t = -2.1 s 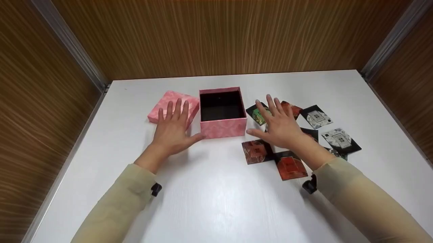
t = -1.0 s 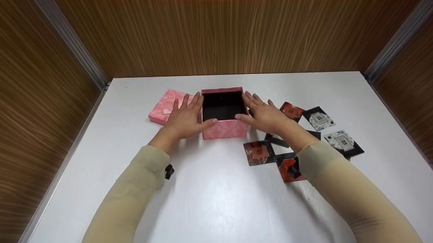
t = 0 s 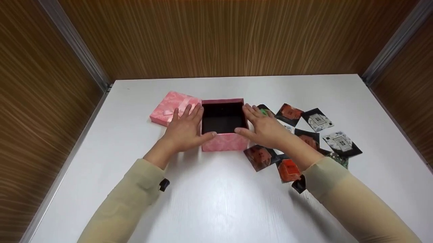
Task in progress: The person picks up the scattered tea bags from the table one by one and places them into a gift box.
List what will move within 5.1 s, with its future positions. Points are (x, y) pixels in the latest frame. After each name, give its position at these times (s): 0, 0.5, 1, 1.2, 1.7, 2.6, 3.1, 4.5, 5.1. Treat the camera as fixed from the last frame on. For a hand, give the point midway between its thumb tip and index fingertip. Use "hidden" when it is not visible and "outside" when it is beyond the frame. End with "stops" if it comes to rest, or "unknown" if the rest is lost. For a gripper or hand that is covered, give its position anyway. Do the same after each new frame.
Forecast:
open pink gift box: (225, 126) (225, 132) (227, 140) (228, 141) (228, 146) stops
white and black tea bag: (342, 144) (342, 144) (342, 144) (342, 144) (342, 144) (342, 144) (342, 144) (345, 137) (287, 118)

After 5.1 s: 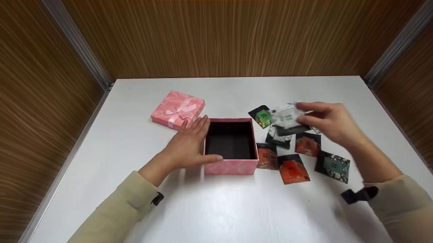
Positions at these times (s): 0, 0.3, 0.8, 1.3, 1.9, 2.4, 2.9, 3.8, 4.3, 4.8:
white and black tea bag: (289, 119) (251, 124) (228, 131) (220, 135) (217, 138) (216, 140) (221, 145) stops
right hand: (301, 112) (262, 118) (237, 128) (228, 132) (224, 137) (223, 138) (227, 132) (312, 100) (326, 108) (324, 115)

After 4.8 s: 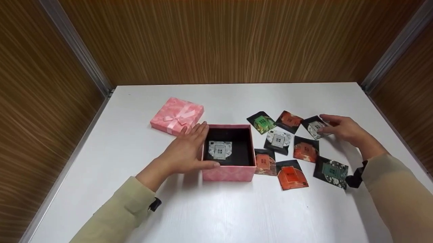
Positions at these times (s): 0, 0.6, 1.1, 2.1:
white and black tea bag: (315, 128) (316, 126) (318, 127) (313, 113)
right hand: (322, 121) (322, 119) (323, 119) (321, 109)

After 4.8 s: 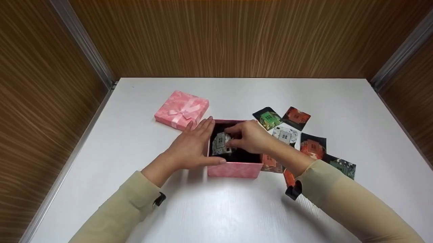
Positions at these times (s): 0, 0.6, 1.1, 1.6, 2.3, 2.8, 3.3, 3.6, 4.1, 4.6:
right hand: (229, 136) (229, 141) (230, 141) (245, 126) (318, 120) (337, 150) (335, 158) (335, 158) (335, 154) (338, 148)

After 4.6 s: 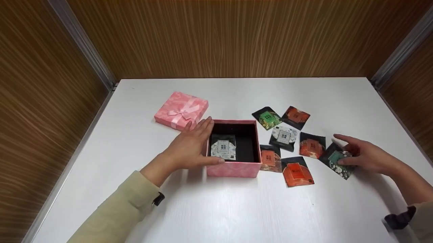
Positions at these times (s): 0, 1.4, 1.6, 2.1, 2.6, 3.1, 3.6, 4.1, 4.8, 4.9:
dark green floral tea bag: (338, 161) (302, 125) (289, 123) (260, 125) (245, 128) (233, 137) (223, 143) stops
right hand: (338, 147) (310, 123) (296, 122) (268, 124) (254, 127) (238, 134) (228, 138) (227, 141) stops

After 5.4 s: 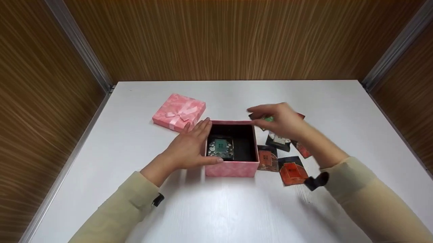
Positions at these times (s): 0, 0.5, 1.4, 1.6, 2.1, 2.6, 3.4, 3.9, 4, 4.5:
red and black tea bag: (302, 149) (302, 149) (309, 142) (309, 142) (308, 142) (308, 140) (307, 141) (310, 139) (310, 138) (297, 125)
right hand: (253, 117) (306, 117) (308, 135) (309, 135) (308, 139) (308, 136) (310, 133) (317, 128) (318, 125) (304, 114)

